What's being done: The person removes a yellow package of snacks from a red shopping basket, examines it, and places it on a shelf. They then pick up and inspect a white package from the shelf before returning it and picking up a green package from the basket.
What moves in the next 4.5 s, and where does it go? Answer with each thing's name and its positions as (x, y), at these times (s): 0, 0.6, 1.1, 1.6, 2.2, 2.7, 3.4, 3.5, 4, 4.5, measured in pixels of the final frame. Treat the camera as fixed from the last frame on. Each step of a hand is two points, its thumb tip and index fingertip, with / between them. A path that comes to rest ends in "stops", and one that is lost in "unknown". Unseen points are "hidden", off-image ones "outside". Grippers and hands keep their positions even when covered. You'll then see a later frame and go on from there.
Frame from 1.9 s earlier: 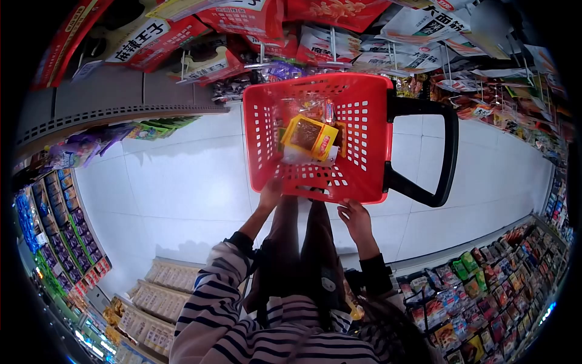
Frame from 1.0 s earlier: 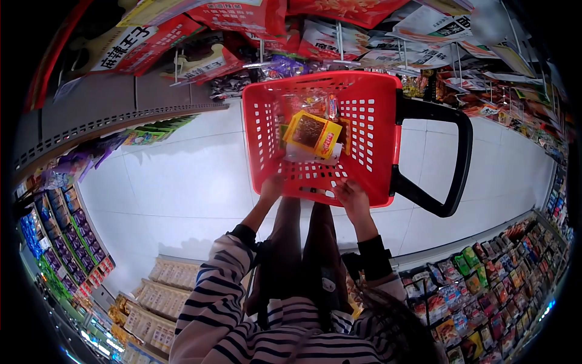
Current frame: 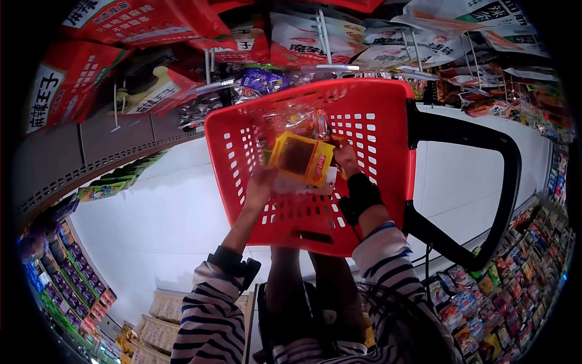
yellow snack package with clear window: hidden hidden hidden hidden (335, 181) outside hidden hidden hidden hidden
left hand: (272, 172)/(273, 168) (278, 163)/(278, 157) (279, 160)/(279, 155) (280, 174)/(281, 169) (283, 264)/(282, 250) outside unknown
right hand: (335, 146)/(340, 141) (335, 145)/(340, 138) (338, 146)/(338, 145) (332, 147)/(335, 145) (332, 187)/(332, 182) outside unknown

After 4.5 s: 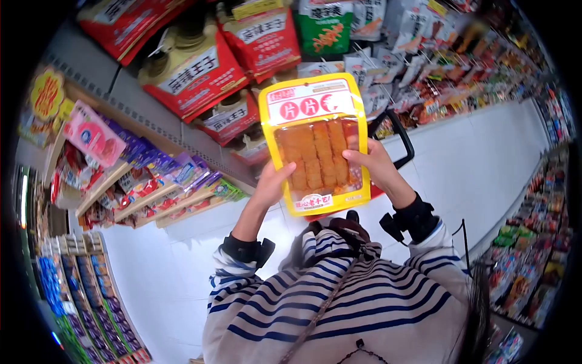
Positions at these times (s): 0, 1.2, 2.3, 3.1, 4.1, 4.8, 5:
yellow snack package with clear window: (315, 147) (482, 152) (496, 102) (523, 114) (524, 94) stops
left hand: (292, 165)/(294, 150) (472, 156)/(471, 146) (489, 97)/(486, 95) (520, 110)/(518, 108) (521, 91)/(519, 88) stops
right hand: (346, 155)/(344, 147) (491, 166)/(489, 161) (501, 114)/(499, 112) (525, 123)/(525, 121) (527, 100)/(526, 101) (527, 95)/(525, 94) (530, 95)/(528, 94)

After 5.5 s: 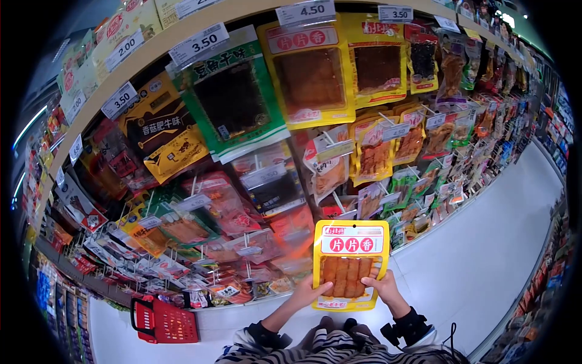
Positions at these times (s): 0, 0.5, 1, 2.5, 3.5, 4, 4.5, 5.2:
yellow snack package with clear window: (350, 267) (311, 260) (307, 235) (308, 232) (308, 249) (308, 250) (310, 247) (311, 246)
yellow snack package with clear window: (308, 75) (308, 75) (308, 75) (324, 83) (408, 165) (410, 180) (412, 182) (412, 176)
left hand: (331, 285)/(330, 275) (298, 278)/(295, 267) (301, 260)/(294, 249) (302, 256)/(300, 251) (303, 277)/(294, 263) (302, 278)/(296, 266) (304, 273)/(298, 262) (304, 269)/(299, 259)
right hand: (363, 280)/(362, 275) (326, 275)/(327, 265) (339, 239)/(338, 234) (354, 65)/(345, 61) (402, 157)/(391, 167) (404, 181)/(388, 199) (407, 182)/(391, 198) (403, 163)/(380, 176)

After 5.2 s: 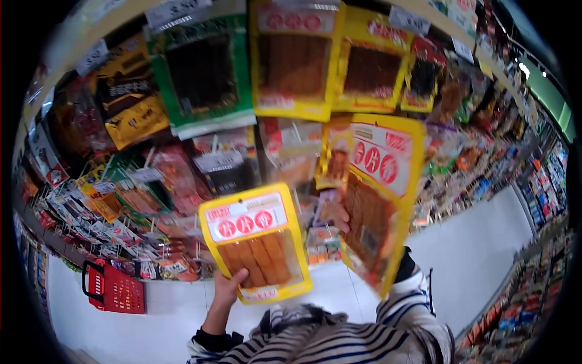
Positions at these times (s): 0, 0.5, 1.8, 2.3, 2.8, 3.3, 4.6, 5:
yellow snack package with clear window: (256, 246) (249, 248) (247, 233) (263, 219) (270, 203) (247, 148) (231, 119) (235, 120)
yellow snack package with clear window: (377, 202) (310, 92) (302, 139) (326, 153) (335, 131) (298, 83) (280, 58) (286, 63)
left hand: (244, 269)/(241, 256) (240, 274)/(235, 259) (243, 256)/(243, 245) (284, 238)/(283, 230) (296, 226)/(294, 218) (266, 168)/(268, 163) (243, 137)/(248, 135) (249, 136)/(254, 133)
right hand: (370, 185)/(341, 192) (348, 92)/(340, 89) (346, 133)/(336, 130) (378, 147)/(364, 137) (355, 58)/(349, 56) (325, 20)/(323, 23) outside outside

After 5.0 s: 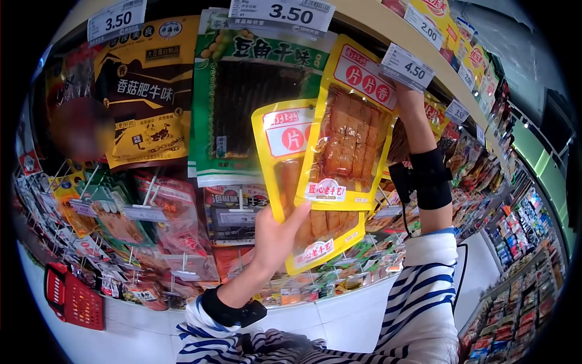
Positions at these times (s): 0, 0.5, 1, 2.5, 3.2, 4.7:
yellow snack package with clear window: (286, 180) (285, 186) (296, 250) (332, 243) (350, 183) (341, 124)
yellow snack package with clear window: (350, 127) (353, 131) (346, 114) (367, 133) (367, 133) hidden
left hand: (305, 206)/(305, 200) (312, 208)/(310, 203) (295, 274)/(289, 264) (318, 278)/(317, 262) (354, 204)/(347, 194) (344, 131)/(333, 126)
right hand: (389, 63)/(398, 53) (382, 135)/(376, 133) (372, 124)/(369, 122) (386, 232)/(371, 224) (393, 115)/(389, 115) (394, 71)/(393, 69)

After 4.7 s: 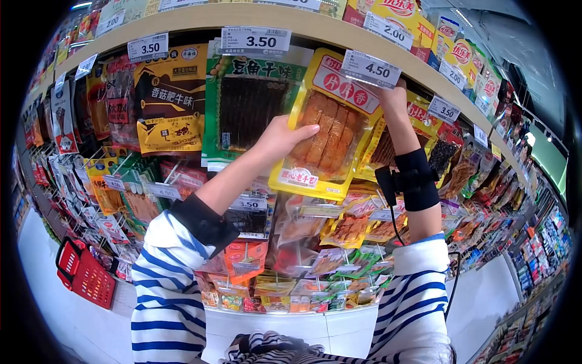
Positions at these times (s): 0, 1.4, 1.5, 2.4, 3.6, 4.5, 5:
left hand: (318, 128)/(315, 126) (299, 173)/(292, 148) (293, 187)/(288, 159) (244, 322)/(230, 309) unknown
right hand: (372, 76)/(372, 74) (392, 178)/(384, 166) (398, 190)/(389, 177) (324, 291)/(314, 290) (214, 329)/(206, 328) unknown

